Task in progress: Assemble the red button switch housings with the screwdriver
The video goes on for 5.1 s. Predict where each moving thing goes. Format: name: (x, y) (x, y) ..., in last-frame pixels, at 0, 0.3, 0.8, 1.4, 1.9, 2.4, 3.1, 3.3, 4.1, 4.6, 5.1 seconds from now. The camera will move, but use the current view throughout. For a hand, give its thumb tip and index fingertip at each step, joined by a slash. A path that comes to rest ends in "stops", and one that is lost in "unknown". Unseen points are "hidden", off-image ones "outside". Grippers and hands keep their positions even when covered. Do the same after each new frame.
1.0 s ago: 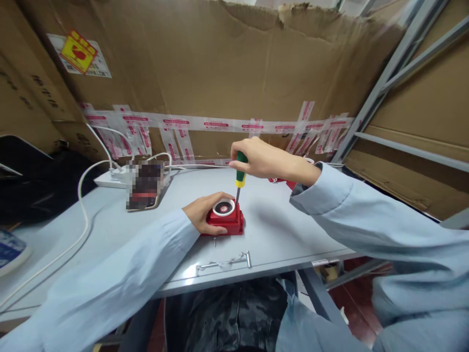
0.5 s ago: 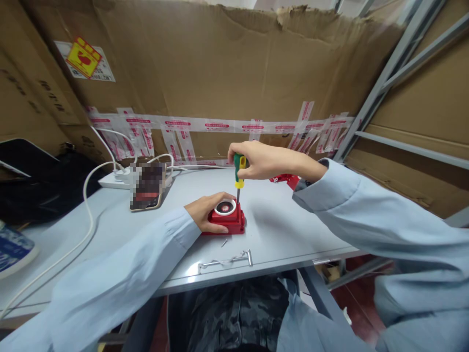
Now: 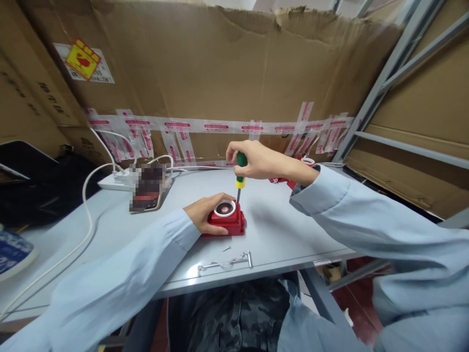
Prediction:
green and yellow screwdriver: (240, 178) (241, 178) (240, 177) (244, 177) (243, 177) (250, 167) (238, 213) (237, 214) (253, 187) (251, 180) (239, 185)
white plastic ring: (224, 208) (224, 208) (224, 207) (224, 207) (225, 207) (223, 207) (222, 204) (222, 204) (222, 204) (222, 205) (226, 194)
black square plate with red dot: (224, 208) (224, 208) (224, 208) (224, 208) (225, 208) (223, 208) (223, 205) (223, 205) (223, 205) (222, 206) (226, 195)
left hand: (228, 231)/(234, 202) (228, 231)/(235, 202) (228, 231)/(235, 202) (227, 231)/(234, 202) (227, 231)/(234, 202) (226, 231)/(235, 201) (225, 245)/(228, 243) (231, 250)/(228, 249) (222, 248)/(231, 251) (212, 221)/(216, 189) (222, 212)/(218, 186)
right hand: (237, 170)/(233, 165) (239, 175)/(231, 156) (236, 171)/(234, 160) (237, 172)/(233, 150) (239, 175)/(233, 154) (247, 165)/(237, 140) (231, 210)/(223, 190) (230, 212)/(220, 191) (250, 185)/(241, 165) (243, 171)/(243, 157) (233, 174)/(233, 172)

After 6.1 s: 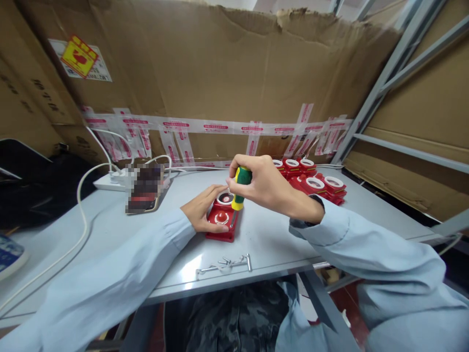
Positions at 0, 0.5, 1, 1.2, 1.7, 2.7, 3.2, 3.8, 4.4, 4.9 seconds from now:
green and yellow screwdriver: (240, 194) (232, 201) (239, 201) (229, 201) (234, 200) (235, 196) (235, 195) (238, 198) (233, 193) (240, 182)
right hand: (233, 182)/(234, 181) (215, 184)/(229, 184) (227, 186)/(241, 181) (227, 197)/(218, 192) (224, 194)/(220, 184) (230, 194)/(224, 188) (229, 194)/(227, 184) (231, 194)/(224, 176) (229, 193)/(226, 180) (236, 184)/(230, 165)

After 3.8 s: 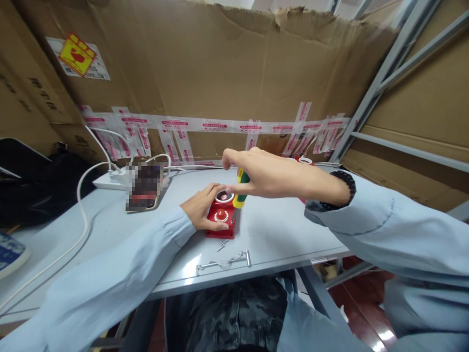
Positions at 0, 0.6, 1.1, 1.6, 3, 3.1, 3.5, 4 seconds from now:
green and yellow screwdriver: (240, 196) (235, 190) (242, 180) (253, 173) (251, 174) (249, 174) (233, 191) (221, 201)
red housing cover with button: (222, 209) (221, 209) (221, 208) (223, 208) (223, 208) (223, 208) (232, 213) (232, 218)
red housing base: (222, 232) (221, 231) (221, 230) (224, 230) (224, 230) (224, 230) (235, 233) (235, 233)
left hand: (228, 226)/(230, 189) (227, 225)/(229, 190) (226, 225)/(226, 185) (230, 233)/(227, 233) (215, 227)/(222, 194) (214, 228)/(222, 188) (230, 233)/(227, 188) (229, 233)/(230, 202)
right hand: (233, 191)/(226, 173) (231, 190)/(228, 177) (239, 182)/(232, 163) (249, 179)/(244, 158) (244, 170)/(249, 152) (242, 169)/(247, 153) (222, 185)/(225, 173) (198, 187)/(217, 182)

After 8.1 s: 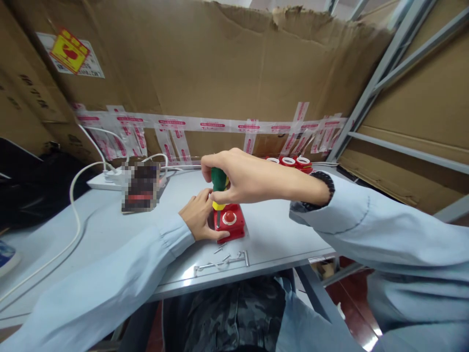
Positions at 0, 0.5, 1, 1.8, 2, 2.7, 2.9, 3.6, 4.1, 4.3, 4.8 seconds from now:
green and yellow screwdriver: (218, 194) (218, 191) (221, 187) (252, 160) (259, 161) (249, 185) (249, 186) (266, 199) (284, 183) (283, 184) (280, 185)
red housing cover with button: hidden hidden (229, 213) (228, 211) (228, 211) (228, 211) (228, 211) (232, 201) (252, 170) (252, 172) (248, 177)
red housing base: hidden hidden (231, 233) (234, 222) stops
white plastic ring: hidden hidden (226, 200) (226, 196) (226, 196) (226, 196) (226, 196) (226, 187) (253, 155) (251, 158) (247, 163)
black square plate with red dot: hidden hidden hidden (226, 197) (226, 197) (226, 197) (226, 197) (226, 199) (226, 200) (225, 198) (185, 193)
right hand: (217, 194)/(210, 184) (222, 194)/(205, 177) (221, 188)/(209, 169) (245, 158)/(251, 141) (251, 155)/(259, 143) (235, 189)/(236, 184) (233, 189)/(230, 184) (237, 183)/(242, 192) (264, 167)/(271, 168) (263, 167)/(270, 168) (259, 171)/(267, 173)

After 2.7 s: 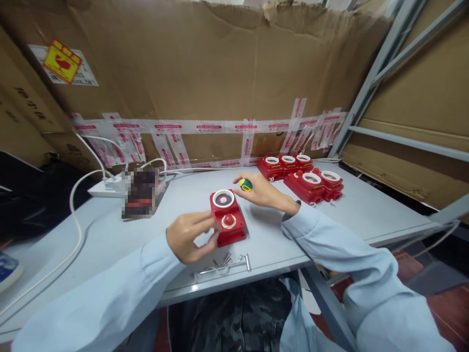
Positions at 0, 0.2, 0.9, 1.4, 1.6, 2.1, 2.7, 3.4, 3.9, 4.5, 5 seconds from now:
green and yellow screwdriver: (247, 186) (247, 187) (264, 199) (282, 183) (282, 183) (278, 184) (268, 183) (262, 193) (251, 195) (253, 198) (254, 192)
red housing cover with button: (226, 213) (226, 213) (229, 203) (248, 170) (248, 172) (244, 177) (242, 188) (237, 182) (229, 173) (225, 177) (229, 174)
white plastic ring: (224, 198) (224, 198) (222, 189) (247, 154) (246, 158) (242, 163) (232, 182) (225, 181) (216, 175) (212, 182) (218, 176)
black square plate with red dot: (224, 199) (224, 199) (223, 201) (223, 203) (222, 200) (183, 196) (181, 197) (176, 201) stops
left hand: (214, 231)/(221, 232) (221, 216)/(213, 185) (225, 205)/(220, 183) (230, 210)/(229, 190) (229, 204)/(229, 189) (190, 201)/(185, 193) (228, 198)/(230, 172) (226, 189)/(224, 166) (210, 172)/(207, 165) (215, 177)/(211, 173) (227, 199)/(218, 174)
right hand: (232, 191)/(234, 186) (230, 191)/(228, 185) (233, 184)/(239, 193) (260, 167)/(268, 168) (259, 167)/(268, 167) (255, 171)/(264, 172) (244, 187)/(251, 184) (237, 198)/(244, 194) (238, 190)/(237, 189) stops

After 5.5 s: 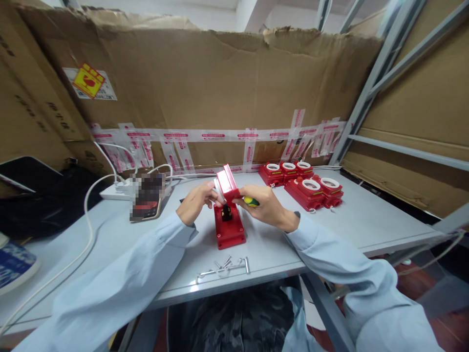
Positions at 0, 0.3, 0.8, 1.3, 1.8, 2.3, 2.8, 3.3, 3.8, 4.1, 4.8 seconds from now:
green and yellow screwdriver: (251, 201) (253, 198) (251, 202) (257, 196) (255, 194) (260, 201) (258, 205) (254, 200) (255, 198) (267, 180) hidden
red housing cover with button: (228, 184) (230, 183) (227, 183) (235, 174) (231, 178) (230, 206) (230, 216) (225, 207) (201, 180) stops
red housing base: (229, 225) (229, 225) (229, 225) (229, 225) (229, 225) (229, 225) (229, 225) (229, 222) (204, 190) stops
white plastic ring: (218, 191) (221, 191) (216, 185) (185, 186) (168, 223) hidden hidden hidden hidden hidden hidden
left hand: (214, 182)/(220, 192) (226, 202)/(221, 180) (219, 185)/(216, 183) (196, 190)/(193, 181) (181, 214)/(183, 199) (227, 206)/(233, 184) (227, 213)/(231, 201) (222, 223)/(225, 209) (201, 189)/(199, 180) (201, 189)/(199, 176) (194, 202)/(194, 191)
right hand: (237, 201)/(233, 199) (237, 199)/(235, 197) (237, 200)/(234, 197) (243, 192)/(241, 190) (241, 193)/(238, 190) (236, 195)/(232, 188) (241, 210)/(240, 205) (241, 210)/(243, 206) (244, 207)/(245, 203) (260, 185)/(261, 179) (267, 177)/(273, 171)

